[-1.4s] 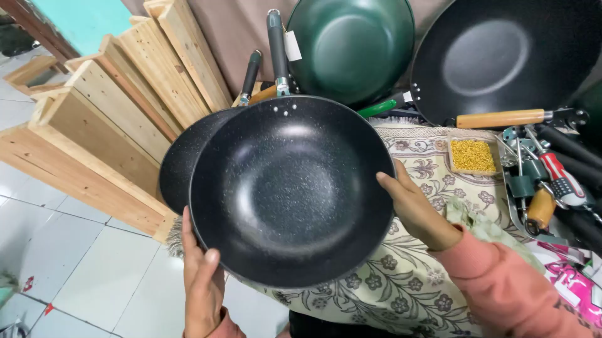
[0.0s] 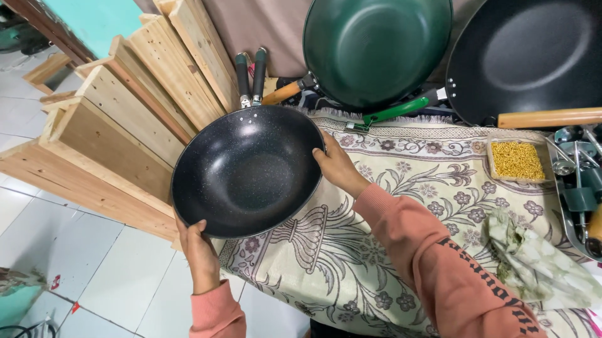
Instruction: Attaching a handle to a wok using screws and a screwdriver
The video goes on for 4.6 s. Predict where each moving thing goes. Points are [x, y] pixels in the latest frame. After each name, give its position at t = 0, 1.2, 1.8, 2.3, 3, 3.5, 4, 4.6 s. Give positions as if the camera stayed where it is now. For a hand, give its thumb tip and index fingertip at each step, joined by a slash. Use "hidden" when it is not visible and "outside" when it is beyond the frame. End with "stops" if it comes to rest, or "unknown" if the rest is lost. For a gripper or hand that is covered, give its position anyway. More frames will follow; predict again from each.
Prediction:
left hand: [205, 225]/[178, 198] [234, 241]/[182, 245] [504, 285]/[514, 245] [532, 288]/[547, 250] outside outside outside [566, 214]/outside
right hand: [316, 148]/[313, 127] [345, 191]/[347, 160] [505, 294]/[505, 264] [571, 312]/[570, 284] outside outside outside outside

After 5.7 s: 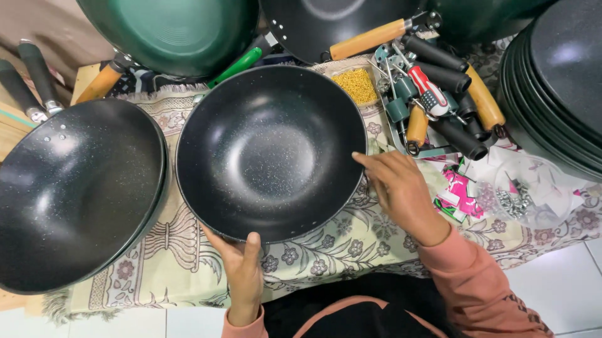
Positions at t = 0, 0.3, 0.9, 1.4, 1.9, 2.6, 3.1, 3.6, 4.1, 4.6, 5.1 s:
black speckled wok without handle: [271, 155] [263, 141] [261, 135] [256, 124] stops
clear round plastic tub of screws: [529, 192] [529, 192] [529, 192] [529, 192] [524, 204] [385, 204] [373, 215] [375, 219] [349, 238] [340, 236] [327, 239]
left hand: [252, 232]/[200, 214] [259, 221]/[202, 213] [296, 209]/[298, 204] [323, 209]/[315, 199] [413, 242]/[428, 203] [341, 212]/[354, 178] [346, 225]/[350, 184] [348, 221]/[355, 184] [316, 241]/[327, 202] [311, 239]/[319, 206] [294, 238]/[307, 210]
right hand: [370, 172]/[355, 155] [356, 177]/[354, 140] [394, 195]/[383, 175] [423, 205]/[426, 188] [512, 217]/[513, 215] [393, 236]/[391, 233] [365, 219]/[360, 207] [364, 240]/[355, 230] [376, 199]/[366, 192] [371, 196]/[362, 184] [367, 193]/[361, 188]

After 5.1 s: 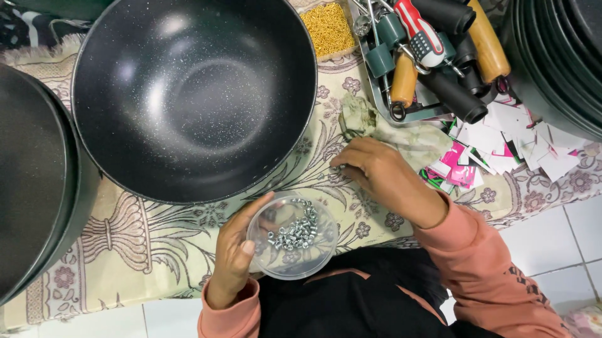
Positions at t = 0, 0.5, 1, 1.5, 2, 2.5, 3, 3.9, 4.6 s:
clear round plastic tub of screws: [293, 235] [290, 233] [288, 233] [286, 231] [282, 235] [280, 235] [277, 237] [275, 238] [280, 239]
small bunch of silver screws and nuts: [337, 169] [327, 167] [324, 168] [325, 167] [324, 177] stops
right hand: [340, 171]/[332, 165] [329, 169]/[321, 166] [334, 157]/[324, 159] [335, 160]/[328, 154] [300, 219]/[276, 226] [290, 218]/[293, 221] [290, 220]/[293, 221] [282, 222]/[284, 221] [278, 226]/[276, 228]

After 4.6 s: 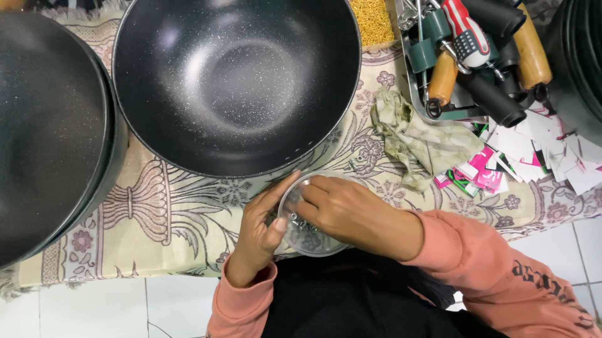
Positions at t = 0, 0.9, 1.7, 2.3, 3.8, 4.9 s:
small bunch of silver screws and nuts: [356, 166] [355, 155] [354, 152] [355, 161] stops
left hand: [285, 220]/[298, 169] [277, 210]/[293, 176] stops
right hand: [307, 206]/[306, 208] [362, 147]/[354, 145] [357, 144]/[347, 138] [372, 154]/[354, 157] [338, 212]/[341, 203] [328, 260]/[336, 235]

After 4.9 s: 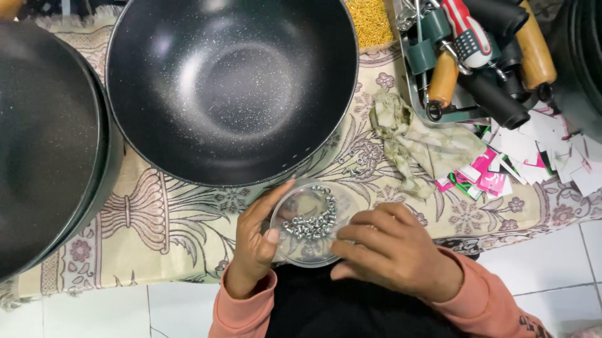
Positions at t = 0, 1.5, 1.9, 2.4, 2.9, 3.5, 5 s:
clear round plastic tub of screws: [313, 223] [574, 184] stops
small bunch of silver screws and nuts: [354, 169] [365, 159] [364, 158] [364, 154] [362, 155] [363, 155] [377, 174]
left hand: [274, 228]/[292, 184] [365, 178]/[374, 140] [357, 177]/[363, 145] [356, 169]/[368, 143] [354, 165]/[364, 147] [351, 160]/[367, 140] [367, 172]/[382, 150]
right hand: [327, 273]/[334, 247] [474, 205]/[523, 184] [370, 166]/[369, 155] [372, 163]/[368, 157] [366, 167]/[367, 162] [373, 162]/[364, 151] [379, 166]/[377, 159]

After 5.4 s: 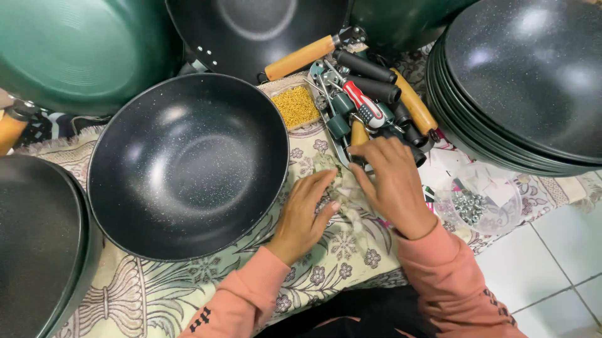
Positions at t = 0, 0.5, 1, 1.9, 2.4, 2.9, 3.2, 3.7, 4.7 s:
dark green handle bracket with metal rod: [338, 126] [338, 126] [335, 127] [329, 199] [327, 199] [333, 201] [340, 190] stops
left hand: [337, 202]/[336, 173] [351, 201]/[341, 164] [326, 192]/[332, 165] [320, 185]/[320, 164] [321, 182]/[320, 183] [328, 186]/[320, 188] [328, 184]/[323, 176] [333, 189]/[327, 177] [335, 193]/[330, 179]
right hand: [350, 165]/[350, 153] [331, 141]/[335, 110] [324, 137]/[331, 113] [344, 212]/[353, 190] [368, 237]/[368, 222] [362, 230]/[365, 219] [360, 205]/[362, 199] [349, 222]/[352, 213] [357, 210]/[362, 206]

